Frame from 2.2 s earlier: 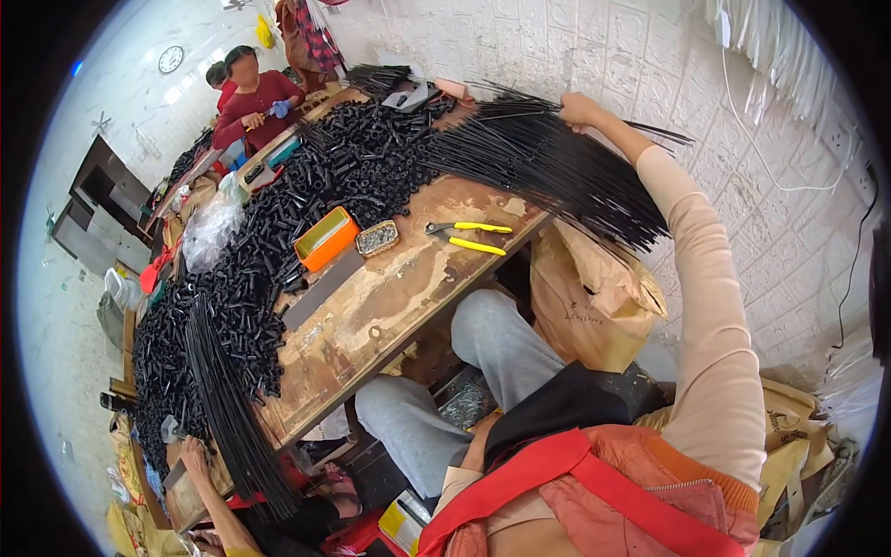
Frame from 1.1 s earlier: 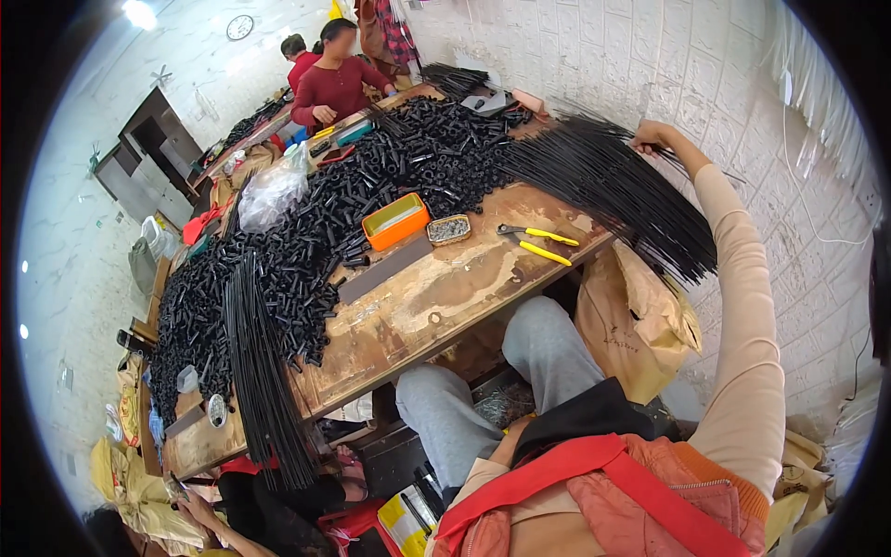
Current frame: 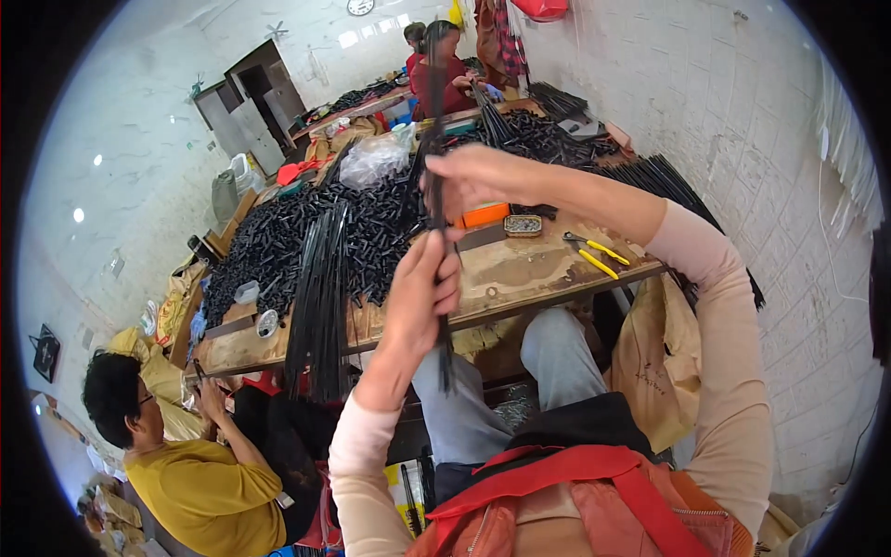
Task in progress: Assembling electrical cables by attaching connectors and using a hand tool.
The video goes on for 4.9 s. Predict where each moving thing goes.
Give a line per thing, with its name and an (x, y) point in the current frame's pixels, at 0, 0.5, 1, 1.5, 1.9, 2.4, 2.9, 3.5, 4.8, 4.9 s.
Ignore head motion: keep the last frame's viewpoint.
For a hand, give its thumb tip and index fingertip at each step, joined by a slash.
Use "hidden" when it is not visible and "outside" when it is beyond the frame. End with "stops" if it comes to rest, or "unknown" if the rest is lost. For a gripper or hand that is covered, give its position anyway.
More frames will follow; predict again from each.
bundle of thin black rods: (437, 209) (426, 213) (463, 271) (472, 290) (465, 286) (468, 273) (436, 224) (463, 249) (479, 283) (484, 285)
left hand: (437, 235)/(461, 240) (423, 240)/(442, 247) (466, 279)/(489, 264) (468, 292)/(493, 285) (470, 297)/(479, 286) (475, 304)/(491, 295) (459, 241)/(462, 225) (451, 211)/(464, 201) (492, 290)/(506, 283) (490, 290)/(505, 284)
right hand: (435, 163)/(436, 192) (453, 120)/(456, 134) (431, 159)/(421, 189) (452, 222)/(457, 239) (462, 233)/(464, 240) (455, 222)/(471, 244) (501, 282)/(476, 304) (498, 335)/(490, 353) (537, 231)/(535, 264) (546, 219)/(542, 250)

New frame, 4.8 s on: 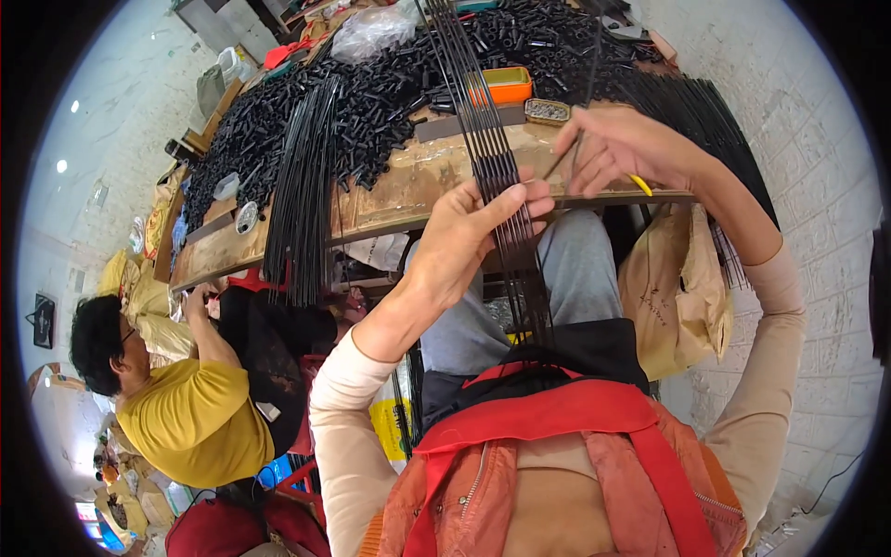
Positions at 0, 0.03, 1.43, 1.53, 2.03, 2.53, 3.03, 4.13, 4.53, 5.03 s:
bundle of thin black rods: (494, 174) (500, 176) (489, 142) (483, 185) (478, 174) (475, 162) (472, 166) (471, 134) (474, 130) (467, 134)
left hand: (512, 185)/(528, 178) (509, 185)/(528, 179) (449, 152)/(496, 152) (450, 147)/(494, 150) (462, 186)/(464, 175) (465, 151)/(459, 131) (463, 138)/(460, 117) (478, 156)/(477, 132) (494, 175)/(494, 138) (481, 150)/(481, 118)
right hand: (578, 121)/(568, 160) (590, 109)/(578, 145) (481, 179)/(470, 182) (492, 238)/(483, 233) (477, 209)/(469, 204) (477, 213)/(466, 206) (478, 210)/(465, 205) (502, 128)/(496, 117) (496, 84)/(492, 81) (495, 73)/(485, 67)

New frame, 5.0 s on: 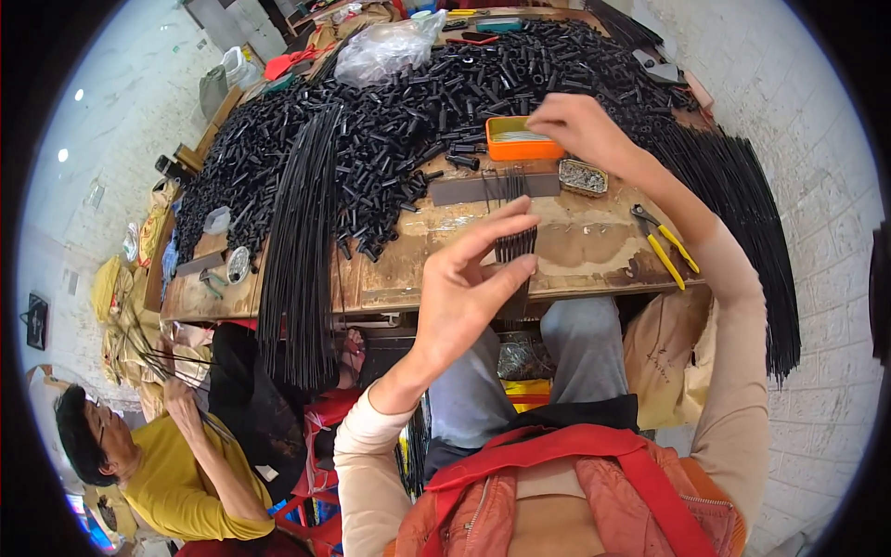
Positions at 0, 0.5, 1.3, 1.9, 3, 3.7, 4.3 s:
bundle of thin black rods: (514, 240) (508, 256) (509, 262) (517, 266) (513, 253) stops
thin silver wire: (526, 131) (532, 209) (534, 213) (535, 237) (519, 334) (523, 324) (517, 321)
left hand: (528, 264)/(533, 220) (509, 224)/(515, 203) (510, 227)/(517, 207) (530, 253)/(535, 222) (504, 287)/(538, 253) (526, 303)/(540, 252) (527, 304)/(538, 253)
right hand: (541, 130)/(530, 120) (600, 241)/(549, 208) (607, 231)/(552, 203) (580, 237)/(567, 224) (542, 178)/(525, 166) stops

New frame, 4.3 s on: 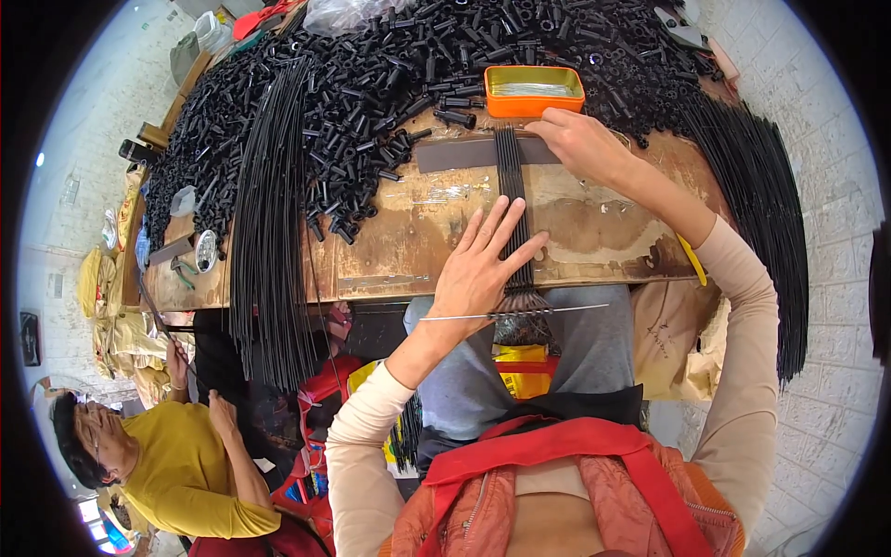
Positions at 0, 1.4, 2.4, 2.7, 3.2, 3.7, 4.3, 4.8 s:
bundle of thin black rods: (517, 230) (514, 230) (515, 226) (520, 240) (520, 276) stops
thin silver wire: (518, 312) (534, 302) (552, 312) (539, 357) (519, 422) stops
left hand: (530, 290)/(545, 233) (533, 292)/(549, 232) (535, 288)/(550, 233) (515, 285)/(551, 241) (502, 287)/(549, 246) (511, 288)/(548, 248) unknown
right hand: (550, 139)/(532, 129) (551, 126)/(549, 120) (528, 92)/(524, 88) (547, 87)/(542, 85) (555, 136)/(535, 125) (551, 138)/(528, 131) (548, 139)/(530, 131) (539, 127)/(533, 119)

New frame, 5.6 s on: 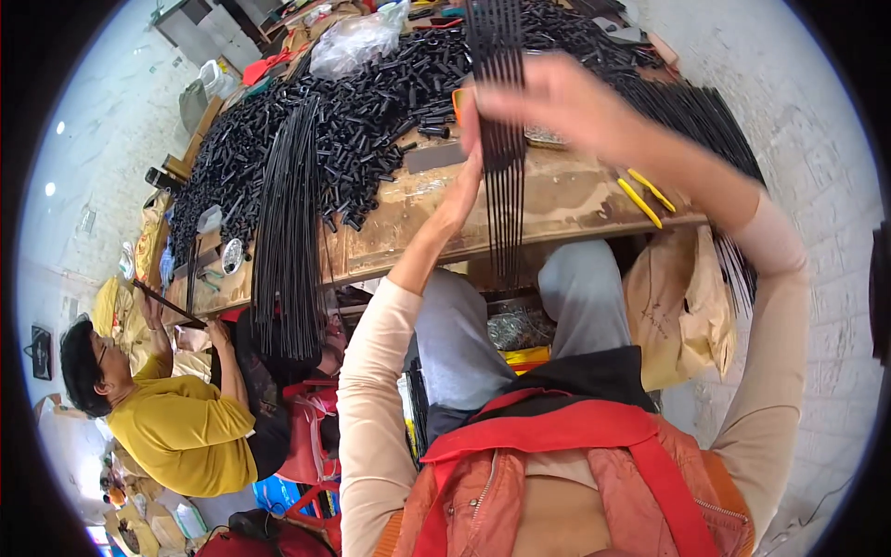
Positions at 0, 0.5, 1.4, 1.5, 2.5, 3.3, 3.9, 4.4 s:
bundle of thin black rods: (501, 139) (478, 147) (525, 262) (522, 280) (510, 266) (510, 278) (521, 355) (519, 355)
black plastic tube connectors: hidden hidden hidden hidden (405, 104) (469, 190) (406, 290) (423, 293)
left hand: (495, 146)/(524, 156) (481, 176)/(478, 178) (527, 341)/(537, 322) (530, 362)/(537, 347) (409, 113)/(403, 101) (486, 197)/(482, 187) (429, 270)/(434, 270) (439, 271)/(442, 272)
right hand: (501, 112)/(497, 128) (535, 95)/(495, 52) (524, 271)/(516, 283) (523, 294)/(515, 306) (496, 271)/(502, 276) (523, 266)/(499, 274) (505, 341)/(497, 335) (503, 343)/(498, 338)

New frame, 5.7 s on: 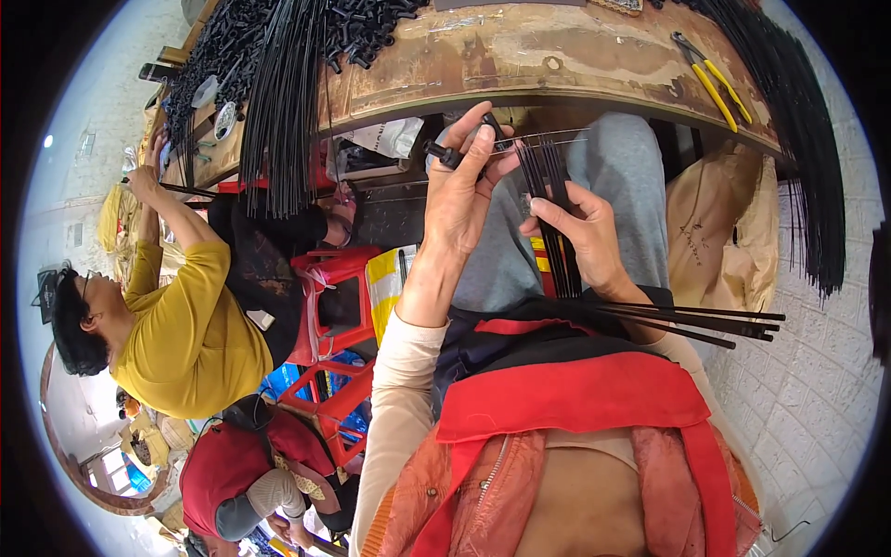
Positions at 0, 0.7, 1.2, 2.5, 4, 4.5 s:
thin silver wire: (536, 146) (533, 146) (532, 145) hidden (556, 145) (550, 145)
black plastic tube connectors: (459, 148) (460, 146) (459, 148) (461, 199) (469, 130) (462, 140)
left hand: (488, 134)/(485, 107) (486, 137)/(487, 114) (484, 139)/(489, 127) (482, 188)/(480, 173) (493, 124)/(506, 117) (487, 131)/(502, 125)

